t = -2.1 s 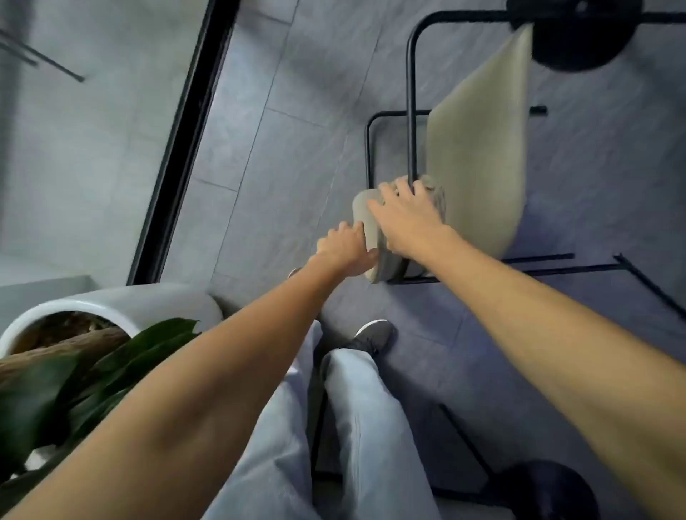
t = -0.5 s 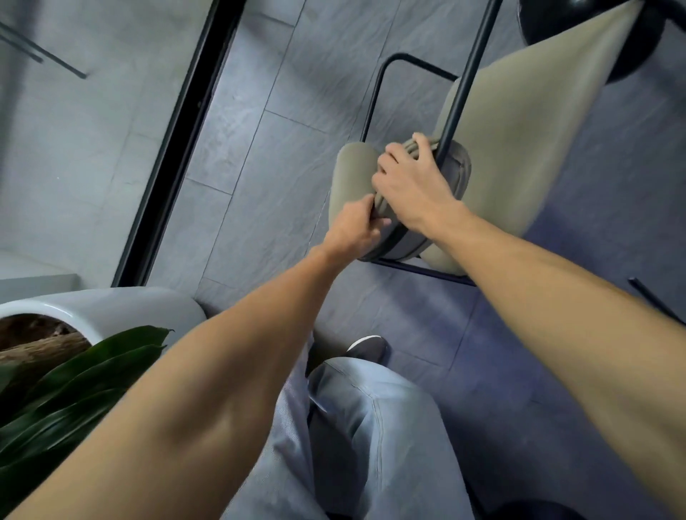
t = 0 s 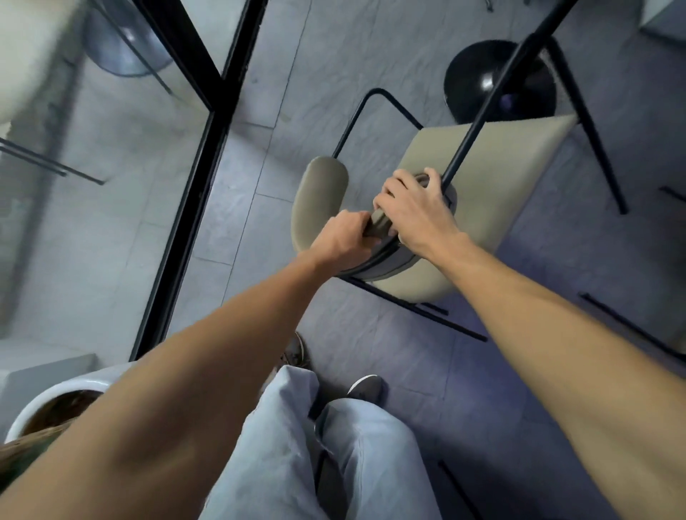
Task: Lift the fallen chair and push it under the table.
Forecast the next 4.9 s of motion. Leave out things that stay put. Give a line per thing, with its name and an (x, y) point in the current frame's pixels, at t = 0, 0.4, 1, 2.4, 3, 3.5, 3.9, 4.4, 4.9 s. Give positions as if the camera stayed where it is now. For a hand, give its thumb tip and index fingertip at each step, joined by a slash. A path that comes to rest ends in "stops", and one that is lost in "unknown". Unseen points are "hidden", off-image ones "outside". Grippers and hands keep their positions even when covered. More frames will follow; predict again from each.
beige padded chair with black metal frame: (472, 193) (531, 177) (551, 222) (597, 281) (611, 290) (572, 264) (544, 216) (548, 147) (555, 73)
left hand: (378, 237)/(368, 233) (434, 217)/(419, 215) (503, 299)/(505, 286) (500, 329)/(503, 310) (504, 338)/(497, 299) (485, 334)/(471, 292) (475, 295)/(457, 262) (494, 226)/(476, 196) (505, 152)/(488, 124)
right hand: (400, 222)/(389, 205) (469, 221)/(455, 189) (539, 299)/(535, 285) (578, 381)/(553, 353) (541, 381)/(550, 355) (542, 364)/(533, 340) (537, 314)/(523, 286) (550, 239)/(536, 213) (551, 166)/(545, 142)

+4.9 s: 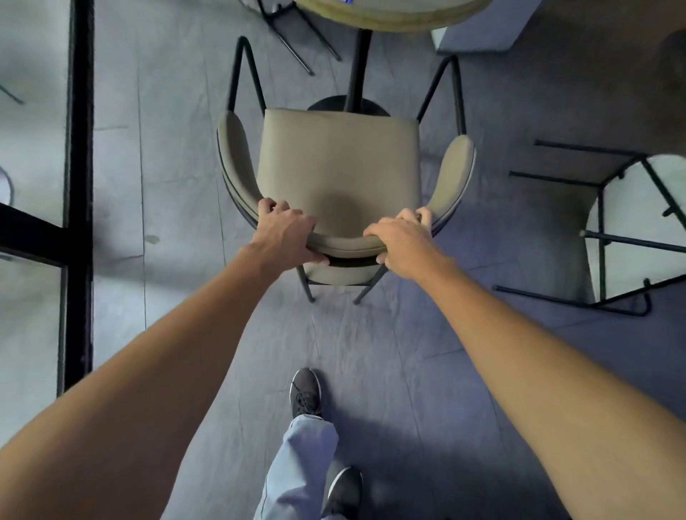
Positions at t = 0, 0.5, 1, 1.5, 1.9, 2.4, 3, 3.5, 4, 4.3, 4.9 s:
beige padded chair with black metal frame: (340, 177) (338, 160) (336, 156) (350, 180) stops
left hand: (331, 260)/(305, 238) (320, 226)/(295, 206) (378, 202)/(339, 179) outside outside outside outside outside outside outside outside
right hand: (379, 254)/(364, 233) (368, 221)/(355, 202) (362, 221)/(370, 183) outside outside outside outside outside outside outside outside

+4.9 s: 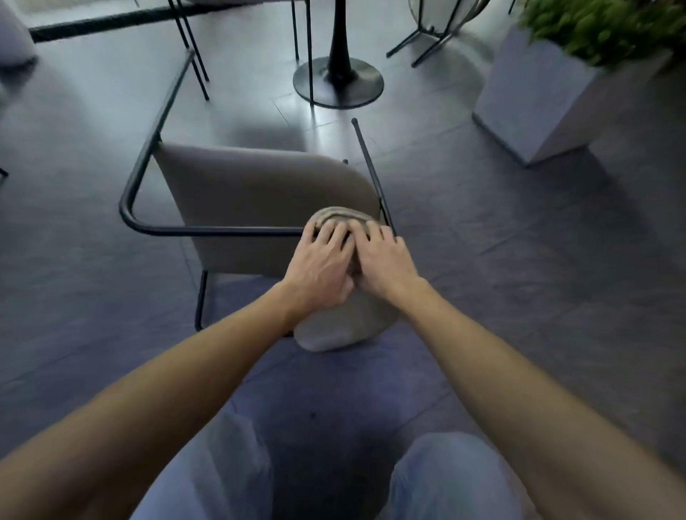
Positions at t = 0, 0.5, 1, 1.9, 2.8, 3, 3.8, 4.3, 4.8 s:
beige padded chair with black metal frame: (263, 209) (256, 210) (259, 209) (252, 178) (270, 115) (274, 105) (278, 88) (284, 82) (285, 65)
left hand: (346, 275)/(348, 234) (345, 257)/(355, 229) (341, 259)/(355, 232) (335, 135)/(356, 126) outside outside outside outside outside
right hand: (354, 278)/(355, 223) (379, 275)/(375, 229) (376, 281)/(367, 233) (370, 188)/(372, 133) outside outside outside outside outside

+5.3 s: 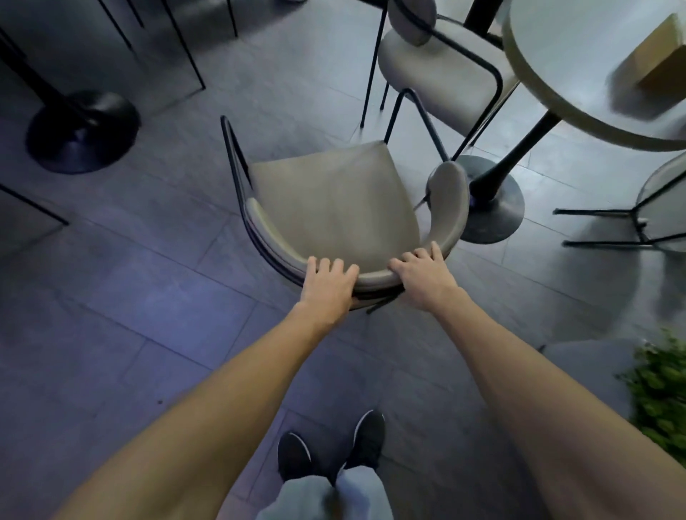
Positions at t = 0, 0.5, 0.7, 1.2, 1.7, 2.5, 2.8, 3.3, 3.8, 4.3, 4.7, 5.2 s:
beige padded chair with black metal frame: (334, 209) (342, 209) (364, 216) (435, 245) (483, 250) (500, 221) (501, 217) (504, 216) (506, 228) stops
left hand: (352, 296)/(348, 274) (339, 288)/(356, 272) (341, 290)/(364, 276) (390, 299)/(417, 295) (461, 294)/(485, 294) (508, 254)/(530, 251) (512, 252)/(533, 249) (524, 259)/(528, 246) (537, 147)/(524, 134) outside outside outside
right hand: (402, 289)/(395, 268) (392, 290)/(401, 279) (393, 299)/(407, 293) (430, 332)/(446, 327) (497, 330)/(507, 324) (545, 281)/(547, 273) (547, 278)/(551, 270) (549, 280)/(554, 271) (540, 157)/(549, 138) outside outside outside

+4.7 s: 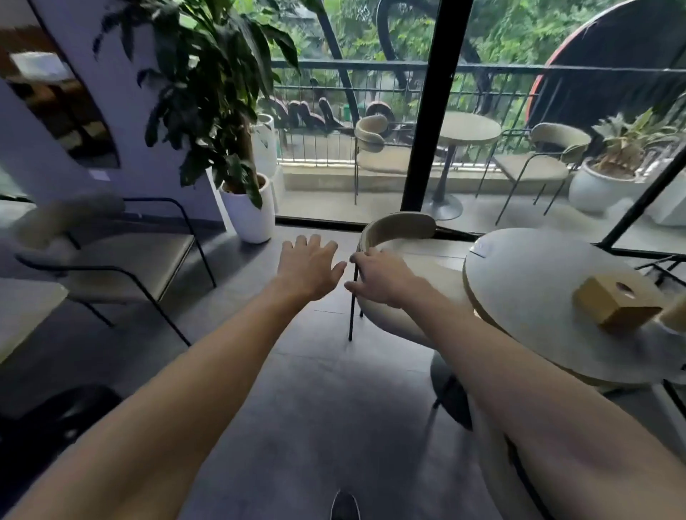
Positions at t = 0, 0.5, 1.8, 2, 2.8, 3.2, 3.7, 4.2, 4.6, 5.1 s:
left hand: (343, 262)/(330, 248) (293, 181)/(287, 177) (466, 130)/(469, 131) (501, 127)/(503, 130) (670, 156)/(677, 159) outside outside outside outside outside
right hand: (346, 284)/(356, 264) (306, 196)/(317, 187) (464, 141)/(475, 146) (499, 137)/(512, 143) (661, 162)/(676, 169) outside outside outside outside outside/(684, 324)

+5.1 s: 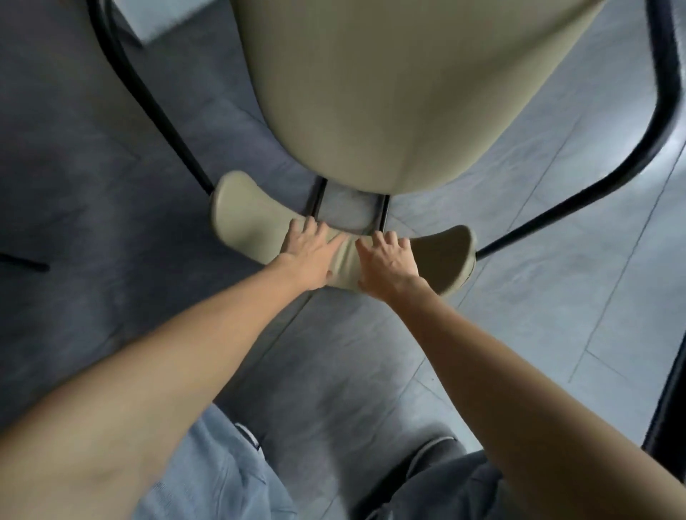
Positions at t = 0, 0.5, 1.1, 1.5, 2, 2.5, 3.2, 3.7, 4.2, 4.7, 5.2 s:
beige padded chair with black metal frame: (397, 97) (397, 97) (375, 147) (378, 141) (383, 110) (398, 54) outside outside outside outside outside
left hand: (331, 271)/(339, 230) (304, 287)/(332, 251) (322, 268)/(340, 241) (316, 275)/(339, 241) (314, 264)/(343, 223) (315, 238)/(360, 194) (292, 187)/(383, 140) outside outside outside outside
right hand: (366, 275)/(363, 248) (369, 288)/(361, 257) (354, 282)/(351, 249) (359, 290)/(353, 248) (355, 279)/(356, 230) (372, 228)/(371, 202) (409, 191)/(397, 161) outside outside outside outside

